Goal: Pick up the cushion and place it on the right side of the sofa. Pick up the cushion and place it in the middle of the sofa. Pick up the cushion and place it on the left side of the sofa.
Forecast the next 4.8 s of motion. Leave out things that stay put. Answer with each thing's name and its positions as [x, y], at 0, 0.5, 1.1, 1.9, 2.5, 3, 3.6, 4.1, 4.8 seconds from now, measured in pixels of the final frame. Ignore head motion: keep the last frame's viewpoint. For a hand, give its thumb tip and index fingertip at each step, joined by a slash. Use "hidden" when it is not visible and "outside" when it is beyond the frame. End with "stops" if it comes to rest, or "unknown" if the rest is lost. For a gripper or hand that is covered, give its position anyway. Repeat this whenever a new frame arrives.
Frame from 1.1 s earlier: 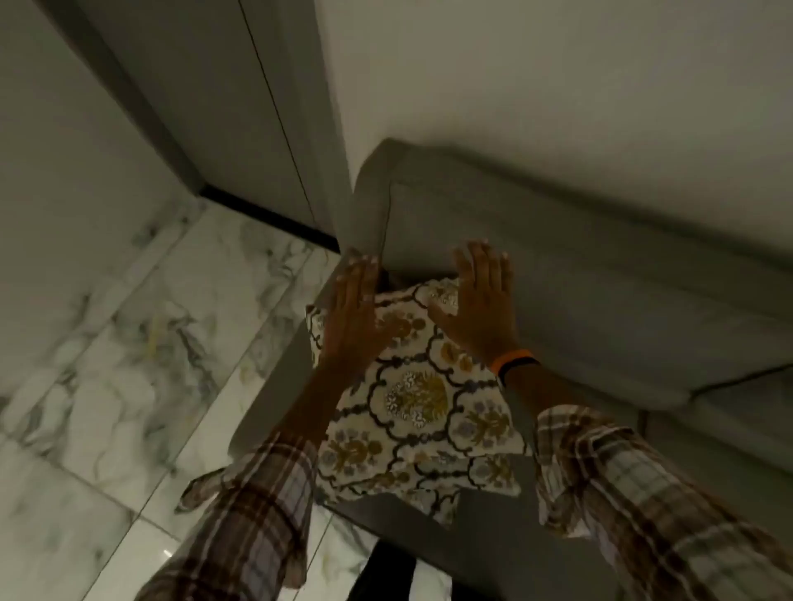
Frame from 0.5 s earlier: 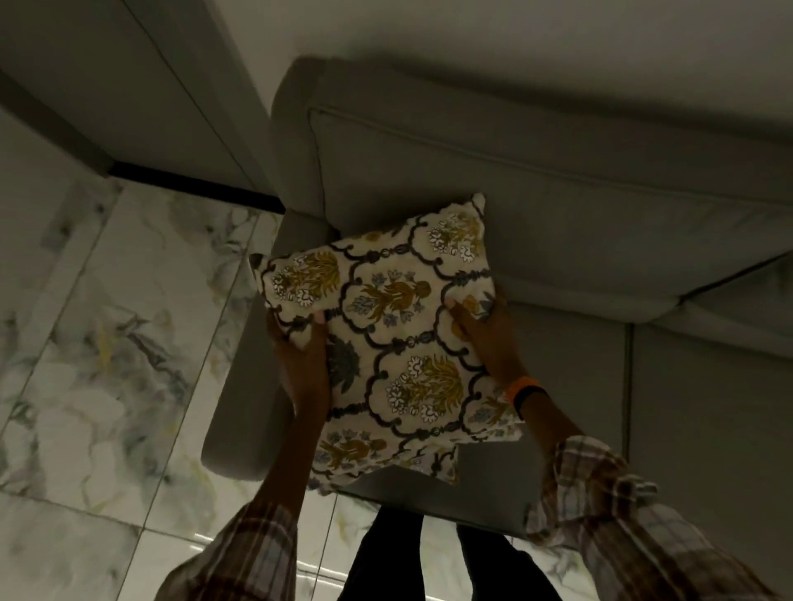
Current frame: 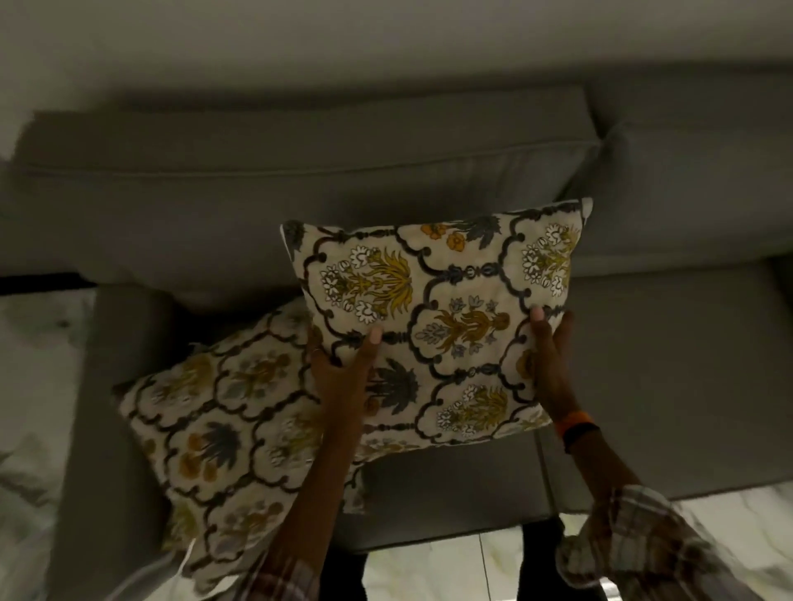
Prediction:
floral patterned cushion: [436, 325] [764, 276] outside hidden hidden [705, 304] stops
floral patterned cushion: [235, 434] [235, 434] [235, 434] [235, 434] [268, 423] [413, 341] [496, 285] [527, 298] [527, 298]
floral patterned cushion: [351, 493] [351, 493] [351, 493] [351, 493] [351, 493] [351, 493] [351, 493] [351, 493] [274, 355]
left hand: [388, 330]/[319, 311] [730, 315]/[697, 270] [785, 295]/[734, 256] [450, 361]/[425, 326] [167, 438]/[147, 453] [374, 354]/[325, 333] [491, 326]/[460, 293] [410, 364]/[368, 329] [216, 396]/[154, 375]
right hand: [535, 312]/[541, 299] outside outside [456, 364]/[482, 330] [291, 366]/[322, 337] [472, 346]/[485, 323] [576, 298]/[588, 275] [427, 384]/[452, 357] [291, 392]/[315, 356]

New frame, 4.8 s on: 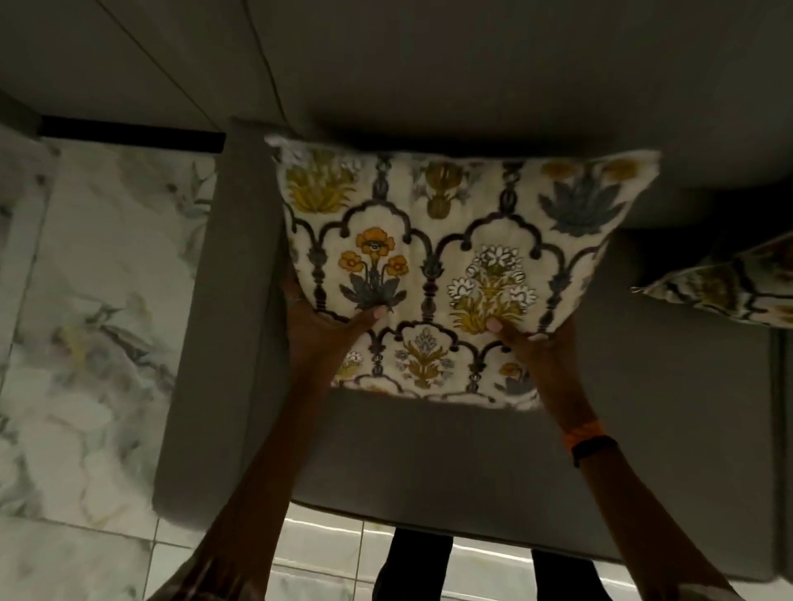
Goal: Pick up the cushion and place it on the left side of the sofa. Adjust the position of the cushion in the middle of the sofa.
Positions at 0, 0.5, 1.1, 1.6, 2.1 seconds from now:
floral patterned cushion: [737, 285] [737, 285] [737, 285] [716, 200] [720, 201]
floral patterned cushion: [440, 270] [428, 200] [401, 233] stops
left hand: [385, 309]/[304, 259] [387, 261]/[329, 227] [611, 387]/[543, 326] outside outside
right hand: [487, 330]/[520, 285] [476, 262]/[517, 217] [696, 358]/[763, 328] outside outside

